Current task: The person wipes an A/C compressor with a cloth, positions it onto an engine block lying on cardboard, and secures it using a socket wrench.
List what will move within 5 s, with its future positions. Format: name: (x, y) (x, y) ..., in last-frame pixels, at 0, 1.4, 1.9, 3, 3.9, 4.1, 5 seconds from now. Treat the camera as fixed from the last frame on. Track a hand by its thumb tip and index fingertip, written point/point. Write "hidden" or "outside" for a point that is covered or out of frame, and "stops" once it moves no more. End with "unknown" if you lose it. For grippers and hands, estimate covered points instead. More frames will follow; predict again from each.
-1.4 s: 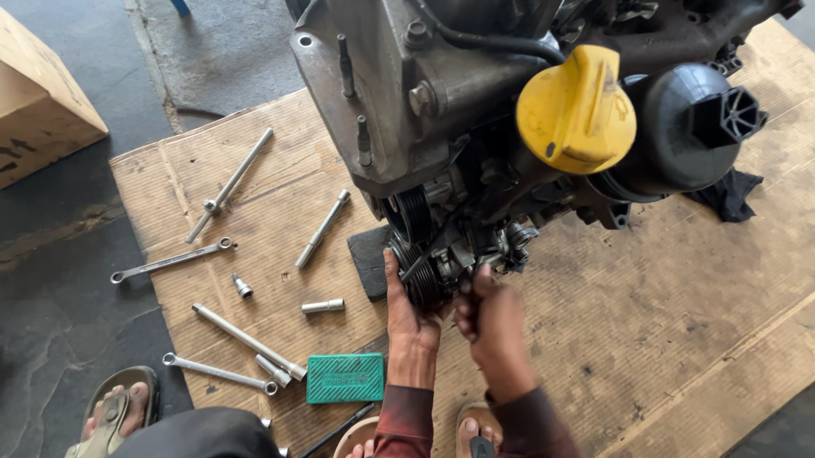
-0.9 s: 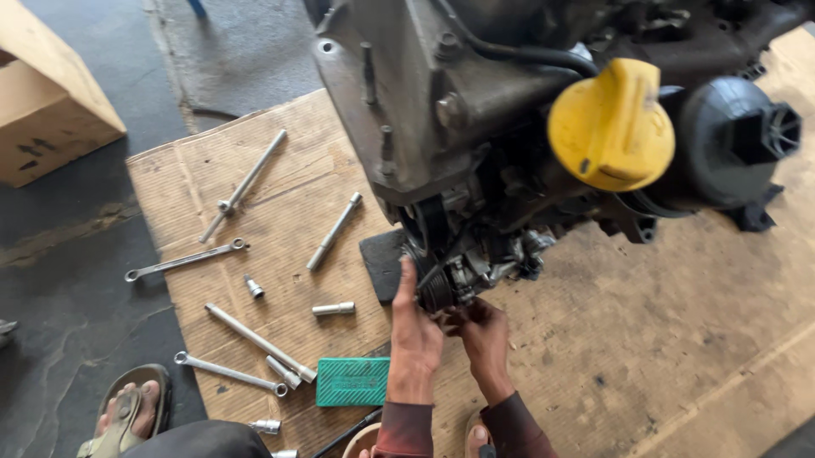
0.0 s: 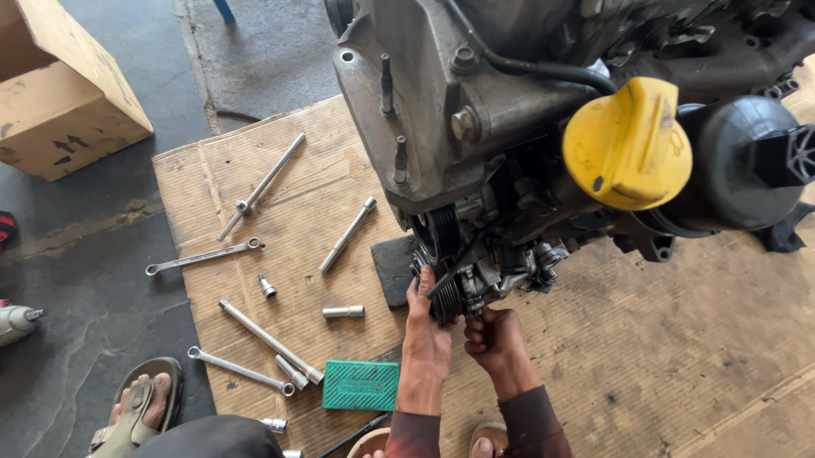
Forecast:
left hand: (423, 274)/(431, 265) (491, 300)/(426, 269) stops
right hand: (483, 312)/(482, 312) (486, 308)/(476, 311) (484, 310)/(472, 315) (482, 309)/(477, 315) (553, 276)/(551, 273) (555, 286)/(550, 278) (562, 283)/(557, 275)

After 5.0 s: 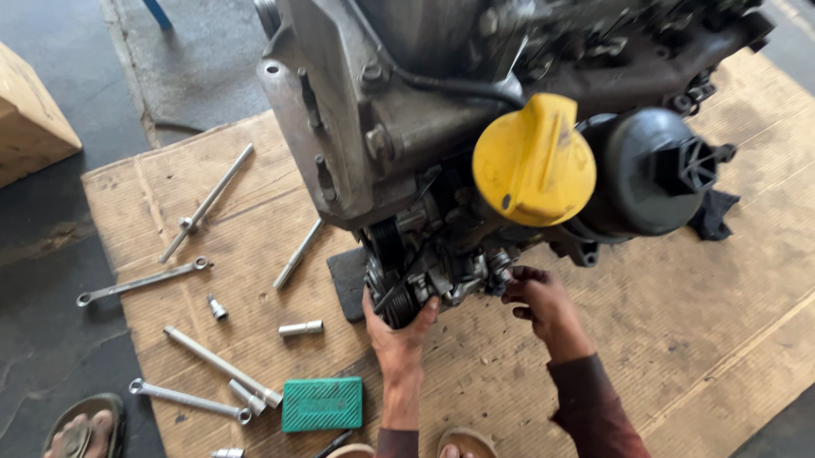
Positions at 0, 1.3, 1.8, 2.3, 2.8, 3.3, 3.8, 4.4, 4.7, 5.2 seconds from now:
A/C compressor with ribbed pulley: (438, 282) (437, 287) (440, 284) (442, 283) (434, 281) (447, 282) (459, 279) (451, 293) (455, 290) (445, 287)
left hand: (438, 304)/(377, 277) (438, 306)/(379, 280) (437, 307)/(376, 281) (439, 307)/(376, 281) (436, 307)/(374, 283) (440, 300)/(378, 279) (455, 307)/(383, 286) (447, 329)/(375, 295) (455, 332)/(377, 290) (319, 271)/(292, 260)
right hand: (509, 284)/(504, 277) (507, 267)/(495, 276) (516, 283)/(502, 270) (509, 282)/(510, 265) (508, 287)/(505, 270) (494, 307)/(492, 293) (470, 311)/(467, 293) (443, 393)/(439, 374) (436, 415)/(434, 397) (424, 418)/(433, 395)

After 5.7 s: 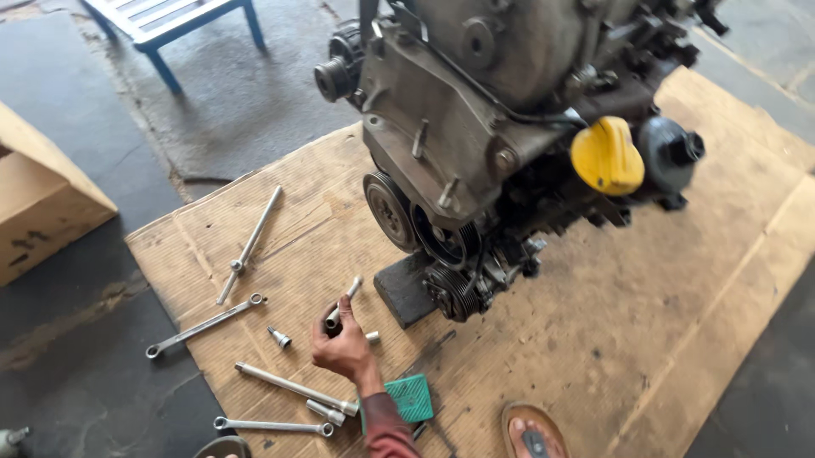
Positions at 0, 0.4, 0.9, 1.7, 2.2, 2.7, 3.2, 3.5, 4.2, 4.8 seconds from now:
chrome extension bar with socket: (344, 303) (382, 356) (533, 354) (525, 340) (525, 333) (536, 337) (519, 323) (518, 329) (522, 325) (512, 329)
left hand: (346, 297)/(338, 307) (387, 335)/(398, 362) (518, 319)/(519, 319) (511, 328)/(527, 321) (488, 323)/(490, 320) (441, 301)/(454, 297) (412, 288)/(433, 287) (423, 279)/(444, 278) (422, 274)/(448, 269) (422, 275)/(445, 271)
right hand: (478, 445)/(494, 420) (521, 422)/(541, 388) (541, 379)/(539, 358) (549, 366)/(536, 360) (540, 366)/(547, 348) (535, 364)/(540, 361) (533, 352)/(532, 333) (523, 353)/(528, 342) (546, 339)/(540, 361) (540, 342)/(526, 361)

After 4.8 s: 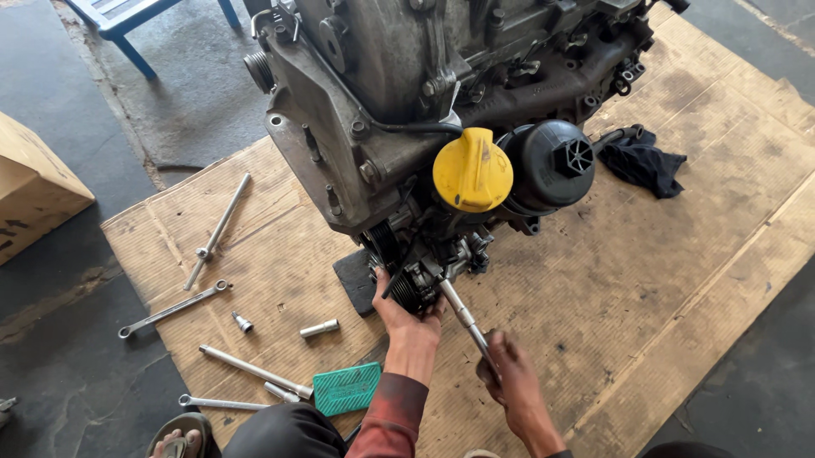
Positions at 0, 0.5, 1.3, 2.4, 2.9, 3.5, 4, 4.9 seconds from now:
chrome extension bar with socket: (467, 321) (463, 323) (462, 322) (462, 324) (463, 321) (447, 327) (468, 318) (462, 318)
right hand: (496, 332)/(484, 351) (486, 329)/(472, 353) (461, 347)/(476, 345) (484, 329)/(458, 352) (467, 335)/(466, 349) (468, 333)/(464, 346) (474, 334)/(484, 318) (465, 331)/(469, 353)

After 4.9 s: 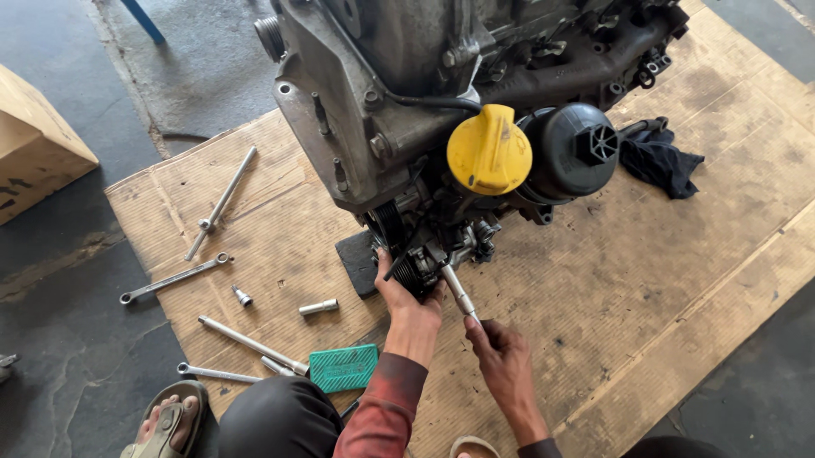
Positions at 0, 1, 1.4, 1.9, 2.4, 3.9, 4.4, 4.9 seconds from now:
right hand: (470, 320)/(472, 343) (454, 327)/(473, 320) (467, 320)/(468, 319) (470, 320)/(484, 317) (457, 326)/(475, 324) (472, 321)/(486, 317) (466, 322)/(482, 323) (482, 312)/(461, 332)

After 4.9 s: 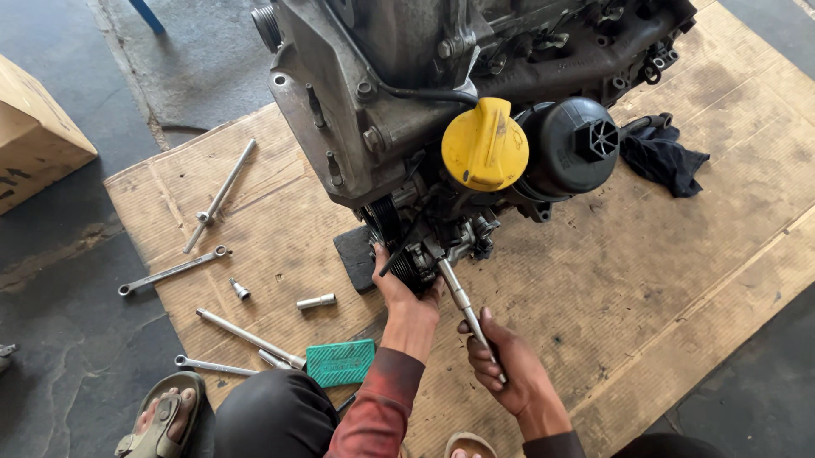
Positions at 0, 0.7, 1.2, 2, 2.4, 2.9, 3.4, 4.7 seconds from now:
right hand: (487, 312)/(465, 332) (486, 313)/(466, 331) (481, 310)/(477, 323) (488, 306)/(468, 333) (478, 312)/(480, 315) (474, 316)/(484, 317) (487, 313)/(465, 332) (486, 315)/(464, 331)

